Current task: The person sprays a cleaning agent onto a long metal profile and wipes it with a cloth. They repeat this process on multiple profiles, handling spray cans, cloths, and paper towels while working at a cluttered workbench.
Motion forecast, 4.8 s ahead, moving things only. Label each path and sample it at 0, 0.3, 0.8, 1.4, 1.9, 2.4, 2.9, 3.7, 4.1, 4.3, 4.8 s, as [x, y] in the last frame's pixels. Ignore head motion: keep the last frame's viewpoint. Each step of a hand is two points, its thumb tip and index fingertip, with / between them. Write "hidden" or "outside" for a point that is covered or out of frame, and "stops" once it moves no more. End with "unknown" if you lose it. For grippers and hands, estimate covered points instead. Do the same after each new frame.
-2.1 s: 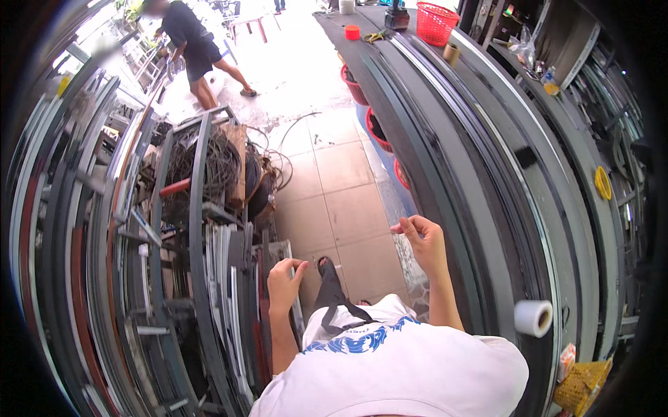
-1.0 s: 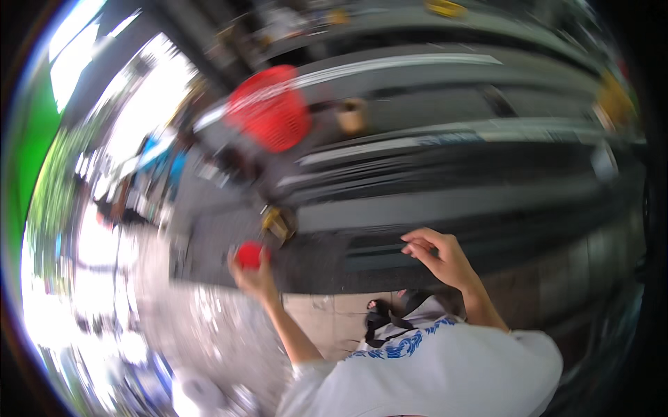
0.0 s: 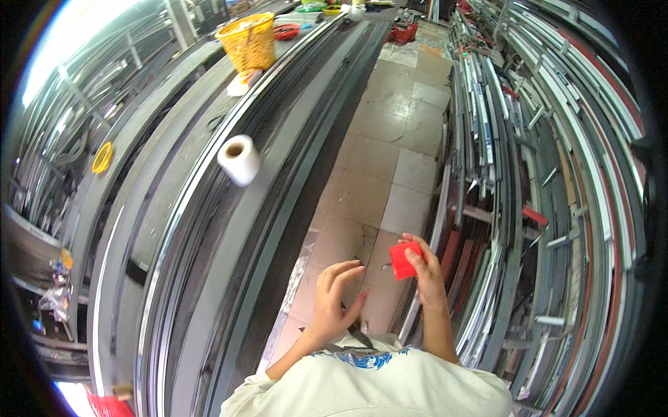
red plastic cap: [405, 260] [402, 166] [437, 95] [426, 34] [421, 19] outside outside outside outside outside [324, 0]
left hand: [362, 291]/[357, 266] [374, 162]/[373, 149] [429, 86]/[426, 82] [426, 34]/[423, 35] [415, 24]/[410, 21] [386, 9]/[382, 7] outside [332, 0]/[326, 0] stops
right hand: [406, 252]/[402, 239] [400, 165]/[403, 159] [435, 93]/[435, 100] [425, 39]/[423, 42] [420, 20]/[417, 23] outside outside outside outside outside outside

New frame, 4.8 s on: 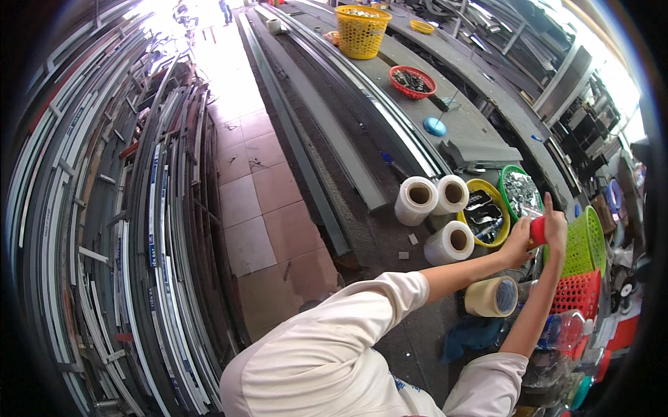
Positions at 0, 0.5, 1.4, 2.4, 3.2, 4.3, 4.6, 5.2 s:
red plastic cap: [539, 230] [556, 234] [535, 226] [548, 229] [547, 232] [544, 233] [548, 230] hidden
red and green spray can: [527, 242] [503, 227] [520, 240] [525, 241] [519, 245] [516, 248] [519, 246] [486, 189]
left hand: [532, 256]/[528, 214] [453, 247]/[466, 216] [526, 251]/[528, 229] [525, 253]/[532, 234] [545, 252]/[548, 225] [543, 249]/[546, 222] [543, 249]/[546, 220] [442, 206]/[461, 179]
right hand: [554, 196]/[559, 211] [565, 210]/[566, 213] [547, 204]/[547, 211] [551, 195]/[558, 190] [552, 205]/[569, 195] [556, 181]/[566, 197] [570, 181]/[579, 183] [505, 101]/[516, 92]

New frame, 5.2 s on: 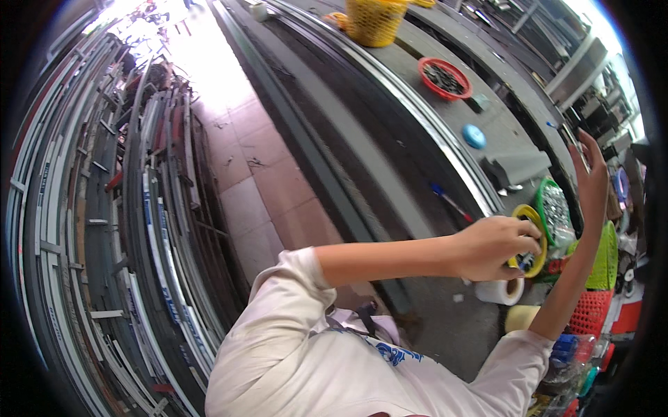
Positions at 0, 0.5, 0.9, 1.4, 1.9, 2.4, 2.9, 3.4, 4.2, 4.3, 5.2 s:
orange and white wet wipes pack: [335, 20] [335, 20] [335, 20] [335, 18] [333, 16] [343, 19] [344, 23] [349, 27] [335, 15] stops
left hand: [514, 276]/[533, 249] [207, 168]/[217, 164] [196, 104]/[203, 105] [225, 34]/[231, 35] [290, 5]/[298, 8] [348, 33]/[354, 31] [356, 38]/[359, 34] [359, 40]/[367, 35] [345, 30]/[355, 25] stops
right hand: [573, 146]/[579, 132] [332, 38]/[344, 35] [353, 23]/[358, 26] [353, 29]/[363, 26] [352, 31]/[357, 36] [359, 40]/[368, 42] [364, 40]/[370, 42] [368, 44]/[374, 46] [351, 31]/[355, 30] [352, 31]/[356, 30] [348, 28]/[350, 28]

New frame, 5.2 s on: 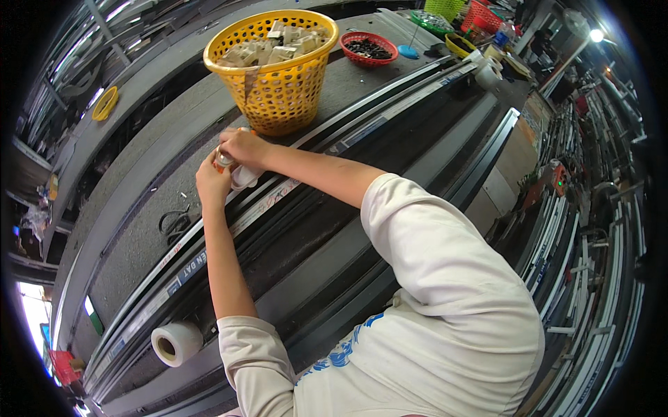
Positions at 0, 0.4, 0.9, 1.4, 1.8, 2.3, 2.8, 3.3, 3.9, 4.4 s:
orange and white wet wipes pack: [232, 162] [232, 163] [237, 152] [241, 152] [239, 150] [238, 150] [238, 145] [237, 151] [240, 152] [241, 147]
left hand: [226, 162]/[218, 149] [225, 162]/[217, 149] [233, 161]/[223, 145] [236, 159]/[223, 145] [234, 159]/[223, 144] [235, 156]/[222, 143] [237, 155]/[222, 142] [234, 155]/[218, 143] [233, 157]/[224, 146] [240, 155]/[229, 148]
right hand: [226, 158]/[225, 154] [227, 160]/[225, 154] [236, 144]/[229, 143] [230, 149]/[226, 143] [236, 144]/[233, 142] [229, 148]/[224, 143] [246, 135]/[243, 136] [226, 148]/[221, 144] [236, 148]/[230, 145] [259, 142]/[251, 139]

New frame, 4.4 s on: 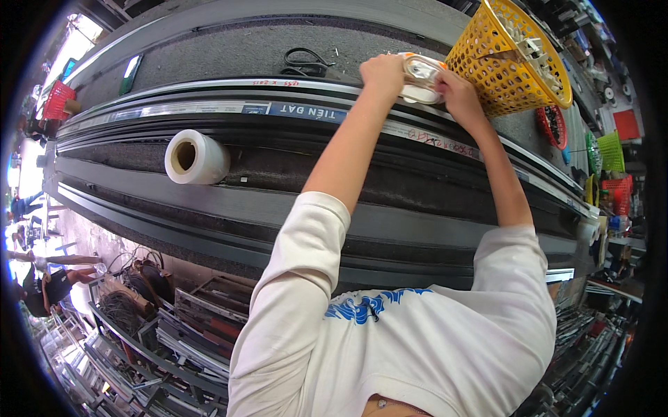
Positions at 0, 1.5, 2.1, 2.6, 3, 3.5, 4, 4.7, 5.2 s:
orange and white wet wipes pack: [420, 73] [419, 72] [422, 69] [427, 70] [434, 71] [427, 76] [417, 67] [386, 60] [405, 68]
white wet wipe: hidden hidden hidden hidden [438, 63] [436, 67] [498, 88] [434, 54] [509, 117]
left hand: [411, 77]/[406, 63] [417, 75]/[418, 53] [418, 76]/[418, 55] [427, 78]/[424, 51] [424, 75]/[425, 49] [447, 81]/[432, 56] [432, 73]/[416, 43] [413, 30]/[412, 41] [458, 83]/[450, 55]
right hand: [439, 87]/[436, 78] [431, 69]/[431, 67] [432, 71]/[433, 65] [429, 62]/[430, 58] [441, 59]/[448, 65] [443, 56]/[443, 68] [527, 60]/[519, 66] [453, 74]/[451, 62] [526, 116]/[523, 102]

